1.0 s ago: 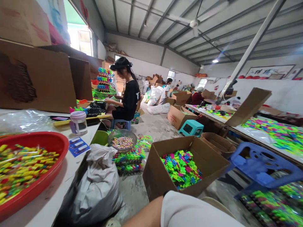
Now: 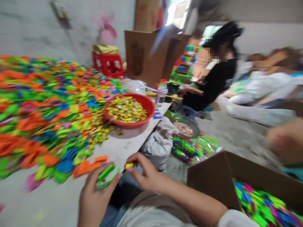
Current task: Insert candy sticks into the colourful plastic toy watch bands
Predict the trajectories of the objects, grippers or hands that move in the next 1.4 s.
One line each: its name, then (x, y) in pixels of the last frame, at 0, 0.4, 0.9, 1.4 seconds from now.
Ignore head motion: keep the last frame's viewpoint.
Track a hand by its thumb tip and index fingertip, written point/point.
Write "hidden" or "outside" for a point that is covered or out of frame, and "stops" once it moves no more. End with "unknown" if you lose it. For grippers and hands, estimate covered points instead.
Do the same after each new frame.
green plastic toy watch band: (107, 176) (107, 181) (110, 185) outside
yellow candy stick: (129, 166) (122, 169) (119, 178) hidden
left hand: (117, 174)/(112, 166) (118, 178)/(111, 170) (119, 181)/(115, 175) outside
right hand: (129, 169)/(127, 165) (124, 172)/(121, 170) (121, 184)/(121, 185) (95, 205)/(89, 189)

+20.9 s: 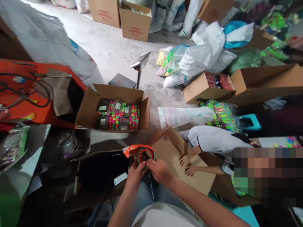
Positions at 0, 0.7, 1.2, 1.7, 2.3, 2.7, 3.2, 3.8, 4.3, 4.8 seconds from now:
large plain cardboard box: (182, 165) (182, 165) (182, 165) (182, 165) (182, 165) (182, 165) (182, 165) (183, 160) stops
orange tape dispenser: (140, 153) (214, 208) (172, 145) (170, 147) (169, 146) (176, 151) (175, 152) (175, 150) (211, 187) (207, 186)
left hand: (145, 161)/(143, 157) (216, 226)/(208, 206) (156, 134)/(154, 133) (164, 137)/(164, 138) (164, 138)/(165, 139) (155, 129)/(153, 130) (157, 133)/(155, 134) (166, 134)/(164, 131) (167, 134)/(165, 129) (172, 135)/(168, 130)
right hand: (148, 169)/(145, 166) (225, 210)/(210, 206) (176, 148)/(173, 146) (172, 151)/(170, 149) (171, 149)/(169, 147) (178, 154)/(177, 155) (177, 155)/(176, 154) (177, 152)/(177, 153) (209, 184)/(212, 191) (209, 186)/(209, 188)

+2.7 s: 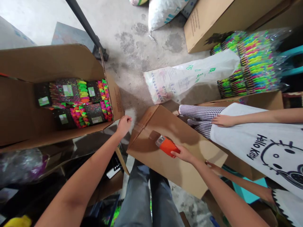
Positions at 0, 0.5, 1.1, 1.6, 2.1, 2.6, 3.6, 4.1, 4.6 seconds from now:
large plain cardboard box: (176, 150) (176, 150) (179, 150) (179, 150) (182, 149) (192, 152) stops
orange tape dispenser: (167, 146) (166, 145) (166, 145) (219, 183) (212, 177) (214, 180) (222, 184) stops
left hand: (131, 118)/(130, 120) (140, 120)/(138, 120) (151, 122)/(148, 116) (153, 121)/(148, 114) (159, 123)/(153, 115) (221, 190)/(213, 187) (227, 193)/(217, 190) (229, 195)/(220, 195) (230, 195)/(221, 194)
right hand: (170, 152)/(169, 150) (169, 152)/(168, 148) (168, 148)/(169, 146) (217, 180)/(220, 187) (215, 179)/(215, 177) (216, 182)/(215, 181) (229, 196)/(228, 180) (229, 200)/(228, 184) (234, 197)/(233, 186)

